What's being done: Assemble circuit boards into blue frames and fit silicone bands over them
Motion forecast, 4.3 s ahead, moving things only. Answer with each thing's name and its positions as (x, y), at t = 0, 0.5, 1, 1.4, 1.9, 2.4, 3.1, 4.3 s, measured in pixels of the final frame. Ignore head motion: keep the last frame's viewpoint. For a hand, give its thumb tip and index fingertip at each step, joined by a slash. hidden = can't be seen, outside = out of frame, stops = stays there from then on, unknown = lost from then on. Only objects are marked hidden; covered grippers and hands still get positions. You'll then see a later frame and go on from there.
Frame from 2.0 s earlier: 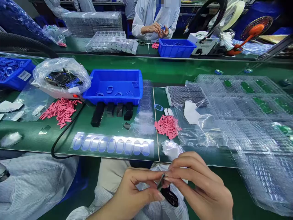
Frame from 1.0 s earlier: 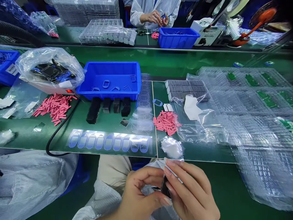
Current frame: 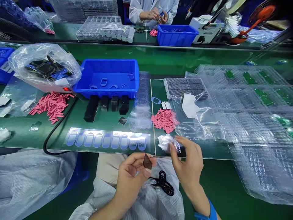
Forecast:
dark square screen sheet: (147, 162) (155, 172) (165, 188) (163, 179) (165, 181) (162, 176) (148, 155) hidden
left hand: (150, 168)/(149, 157) (164, 187)/(157, 173) (161, 191)/(181, 188) (168, 194)/(171, 172) (171, 198)/(170, 174) (168, 189)/(165, 168) (151, 163)/(148, 149) (123, 86)/(123, 85)
right hand: (172, 145)/(172, 140) (162, 184)/(153, 171) (170, 205)/(171, 187) (172, 170)/(171, 176) (174, 171)/(171, 177) (172, 172)/(169, 177) (168, 151)/(164, 146) (162, 148)/(162, 138)

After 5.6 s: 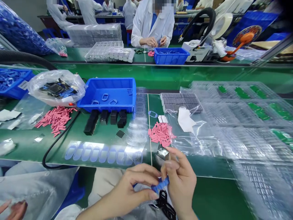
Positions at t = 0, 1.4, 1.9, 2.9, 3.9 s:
dark square screen sheet: (163, 153) (135, 171) (130, 179) (136, 180) (137, 202)
blue watch case: (160, 185) (135, 171) (130, 179) (136, 180) (137, 203)
white backlight plate: (164, 119) (164, 119) (164, 120) (154, 153) (150, 179)
left hand: (160, 197)/(162, 190) (129, 171)/(137, 160) (124, 179)/(133, 168) (126, 174)/(144, 171) (128, 191)/(146, 195)
right hand: (166, 160)/(165, 151) (145, 181)/(144, 165) (169, 120)/(158, 115) (154, 158)/(149, 144) (154, 186)/(151, 187)

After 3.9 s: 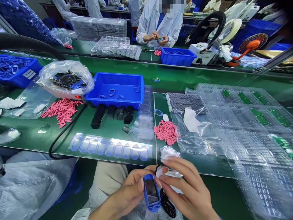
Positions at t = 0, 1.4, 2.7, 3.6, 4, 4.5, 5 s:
dark square screen sheet: (152, 191) outside (37, 190) (133, 169) (140, 166) (143, 165) (143, 166)
blue watch case: (152, 193) outside (37, 190) (133, 169) (140, 167) (143, 166) (143, 166)
white backlight plate: (160, 172) (38, 183) (47, 205) (163, 164) (170, 164) (170, 161) (159, 165)
left hand: (144, 181)/(159, 186) outside (41, 186)/(46, 176) (123, 165)/(136, 155) (132, 163)/(143, 154) (135, 163)/(145, 154) (136, 166)/(144, 153)
right hand: (164, 178)/(162, 179) (40, 182)/(38, 181) (45, 205)/(45, 205) (172, 163)/(155, 167) (178, 164)/(162, 163) (179, 162)/(164, 161) unknown

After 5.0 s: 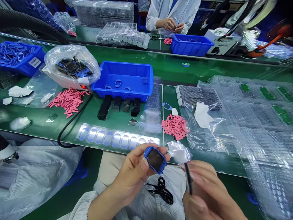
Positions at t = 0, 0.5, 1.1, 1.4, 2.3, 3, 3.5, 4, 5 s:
blue watch case: (155, 160) (155, 160) (149, 165) (149, 163) (151, 164) (152, 165) (153, 164) (153, 167) (152, 169)
white backlight plate: (171, 159) (159, 162) (149, 164) (149, 162) (151, 163) (152, 164) (152, 162) (152, 165) (152, 169)
pink rubber connector strip: hidden hidden hidden (181, 130) (162, 169) (164, 171) (158, 172) (156, 176) (161, 176)
left hand: (148, 160)/(156, 146) (154, 164)/(159, 150) (142, 158)/(151, 154) (143, 155)/(152, 153) (144, 157)/(154, 154) (145, 157)/(155, 155) (146, 158)/(155, 156) (146, 160)/(156, 156) (143, 173)/(151, 155)

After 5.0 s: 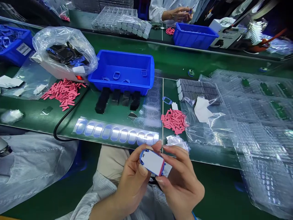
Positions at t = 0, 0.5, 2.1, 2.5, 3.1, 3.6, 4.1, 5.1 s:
blue watch case: (152, 163) (156, 167) hidden (125, 177) (150, 157) (160, 108) (116, 158) (38, 164)
blue oval watch faceplate: (167, 100) (167, 100) hidden (171, 136) (201, 137) (235, 137) (132, 172) (66, 150)
left hand: (144, 166)/(151, 148) (151, 176)/(154, 155) unknown
right hand: (157, 175)/(164, 157) (158, 174)/(162, 164) (171, 135)/(164, 121) (169, 144)/(174, 124) (163, 153)/(158, 146) (239, 142)/(240, 126) (137, 180)/(122, 171) (59, 153)/(55, 155)

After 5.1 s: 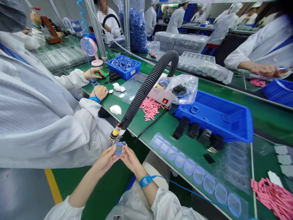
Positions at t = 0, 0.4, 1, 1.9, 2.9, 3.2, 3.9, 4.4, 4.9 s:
blue watch case: (119, 149) (97, 179) (198, 203) (191, 172) (205, 172) (216, 177) (220, 176) (189, 165) (173, 167)
blue oval watch faceplate: (124, 145) (103, 161) (187, 203) outside outside outside outside outside (217, 209)
left hand: (117, 145)/(120, 142) (96, 174)/(100, 170) (193, 192)/(193, 188) (181, 168)/(197, 165) (195, 170)/(207, 161) (199, 170)/(221, 169) (202, 162)/(224, 162) (177, 158)/(196, 159) (166, 162)/(179, 161)
right hand: (124, 146)/(120, 146) (105, 157)/(101, 158) (185, 188)/(175, 186) (257, 200)/(242, 195) unknown

